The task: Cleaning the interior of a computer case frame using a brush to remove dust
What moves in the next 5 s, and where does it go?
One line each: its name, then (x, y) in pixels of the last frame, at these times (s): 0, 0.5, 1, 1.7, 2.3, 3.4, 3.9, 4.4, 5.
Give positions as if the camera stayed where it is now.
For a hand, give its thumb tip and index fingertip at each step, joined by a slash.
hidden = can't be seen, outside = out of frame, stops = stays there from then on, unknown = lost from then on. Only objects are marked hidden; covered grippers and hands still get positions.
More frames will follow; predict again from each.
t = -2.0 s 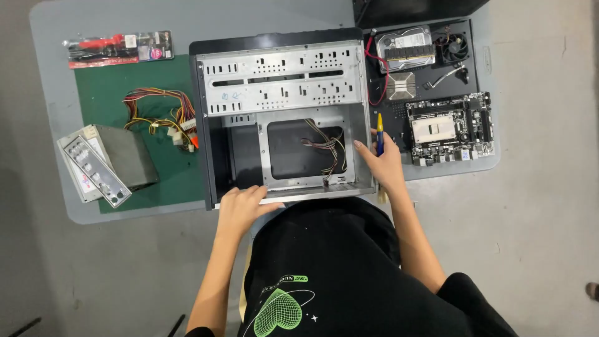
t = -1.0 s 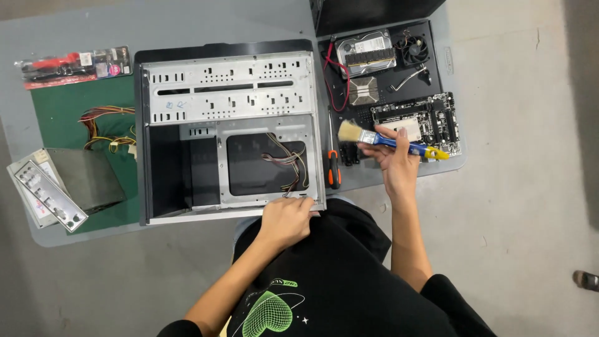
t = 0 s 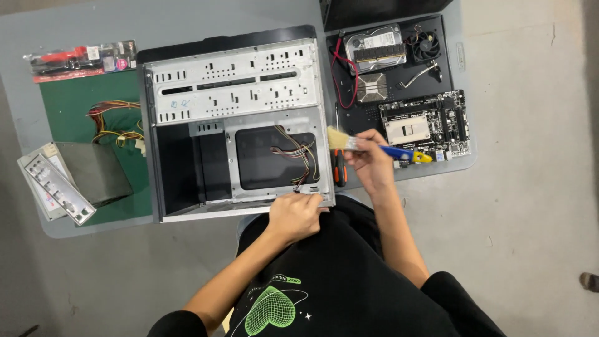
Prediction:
blue and yellow handled brush: (379, 149) (380, 160) (380, 205) (255, 236) (236, 253) (331, 229) (246, 245) (300, 230) (318, 219)
open computer case frame: (238, 124) (246, 124) (243, 126) (247, 127) stops
left hand: (318, 205)/(314, 205) (330, 195)/(328, 193) (272, 208)/(266, 195) (228, 218)/(217, 211) (225, 213)/(219, 214) (232, 215)/(225, 206) stops
right hand: (357, 141)/(358, 139) (366, 153)/(367, 150) (345, 181)/(346, 175) (232, 218)/(228, 216) (218, 236)/(212, 235) (324, 201)/(319, 205) (225, 225)/(222, 229) (299, 208)/(293, 211) (315, 201)/(311, 203)

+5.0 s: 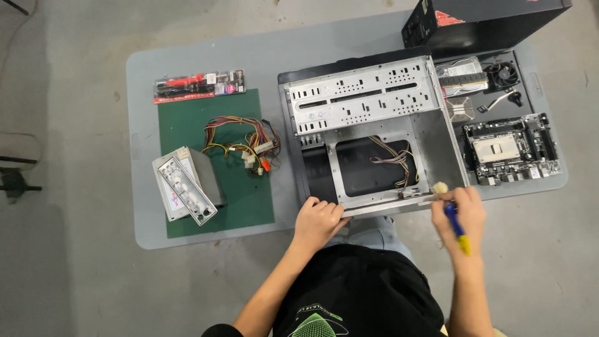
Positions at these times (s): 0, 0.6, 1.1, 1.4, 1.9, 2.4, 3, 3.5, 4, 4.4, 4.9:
blue and yellow handled brush: (452, 217) (416, 227) (370, 246) (377, 245) (410, 240) (377, 253) (433, 230) (441, 231) (368, 248) (457, 221) (373, 218)
left hand: (345, 218)/(338, 213) (341, 220)/(337, 215) (340, 223)/(337, 216) (347, 219)/(336, 220) (347, 219)/(335, 221) (344, 221)/(336, 216) (347, 221)/(337, 216) (352, 219)/(341, 216) (341, 217)/(338, 213) (351, 220)/(339, 218) (350, 224)/(349, 201)
right hand: (444, 201)/(444, 201) (392, 215)/(392, 213) (361, 225)/(358, 221) (357, 229)/(355, 224) (391, 218)/(387, 216) (361, 229)/(360, 228) (428, 206)/(426, 206) (415, 208)/(416, 205) (352, 227)/(351, 225) (452, 200)/(450, 201) (349, 214)/(349, 213)

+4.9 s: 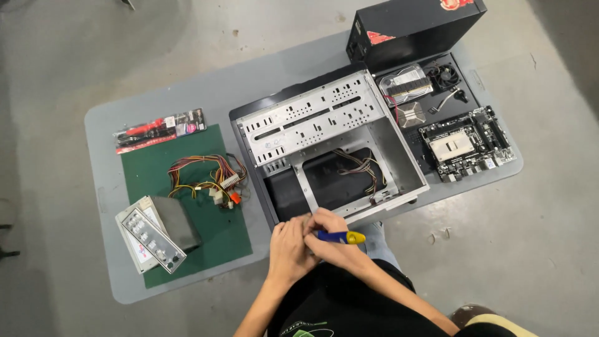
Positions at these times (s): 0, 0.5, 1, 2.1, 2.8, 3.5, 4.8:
blue and yellow handled brush: (335, 237) (236, 202) (254, 230) (216, 185) (225, 157) (224, 139) (219, 183)
left hand: (317, 245)/(312, 223) (245, 219)/(257, 222) (270, 230)/(267, 223) (239, 182)/(237, 177) (242, 151)/(237, 149) (240, 142)/(235, 139) (242, 182)/(241, 176)
right hand: (312, 237)/(311, 236) (281, 229)/(282, 233) (275, 249)/(286, 233) (273, 241)/(284, 234) stops

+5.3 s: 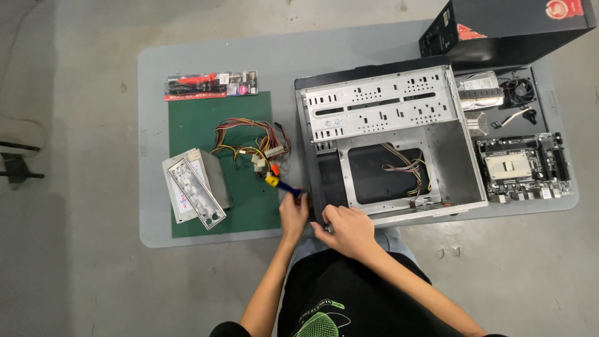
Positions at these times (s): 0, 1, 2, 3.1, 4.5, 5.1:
blue and yellow handled brush: (287, 188) (288, 210) (340, 156) (342, 166) (360, 152) (345, 158)
left hand: (303, 195)/(299, 195) (292, 223)/(299, 210) (323, 191)/(306, 156) (327, 187)/(305, 157) (330, 181)/(304, 157) (337, 172)/(305, 155)
right hand: (317, 225)/(330, 225) (317, 233)/(322, 199) (322, 161)/(326, 156) (335, 163)/(323, 164) (347, 145)/(347, 143) (332, 157)/(329, 158)

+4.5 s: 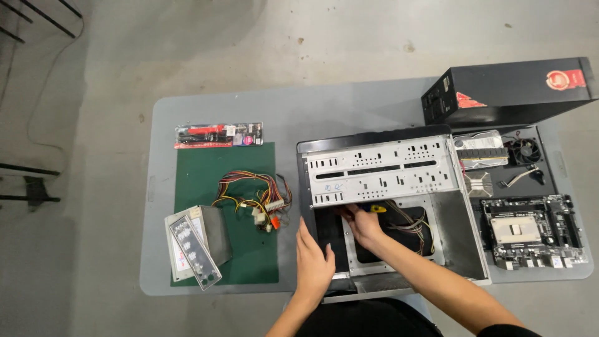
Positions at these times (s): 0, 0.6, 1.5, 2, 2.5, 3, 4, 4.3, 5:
blue and yellow handled brush: (360, 209) (344, 218) (344, 216) (339, 226) (337, 240) (342, 259) (337, 240) (344, 223) (339, 232)
open computer case frame: (388, 211) (388, 208) (389, 216) (386, 221) (389, 223) (391, 229) (390, 223) stops
left hand: (327, 245)/(302, 219) (334, 239)/(303, 218) (319, 237)/(304, 220) (314, 243)/(300, 223) (315, 241)/(299, 222) (318, 243)/(302, 224) (315, 241)/(301, 224) (316, 242)/(300, 224) (314, 258)/(300, 221)
right hand: (347, 202)/(347, 199) (331, 218)/(328, 217) (334, 218)/(336, 214) (330, 229)/(333, 223) (334, 251)/(329, 244) (344, 266)/(334, 263) (337, 250)/(329, 243) (335, 228)/(331, 218) (331, 234)/(324, 230)

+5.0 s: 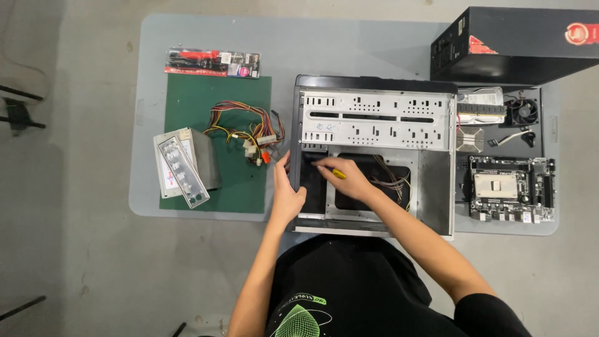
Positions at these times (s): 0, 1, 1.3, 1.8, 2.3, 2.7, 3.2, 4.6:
right hand: (318, 169)/(312, 165) (322, 164)/(325, 156) (318, 181)/(319, 177) (318, 182)/(320, 169) (319, 176)/(323, 169) (321, 173)/(319, 167) (322, 185)/(327, 182) (316, 176)/(315, 172)

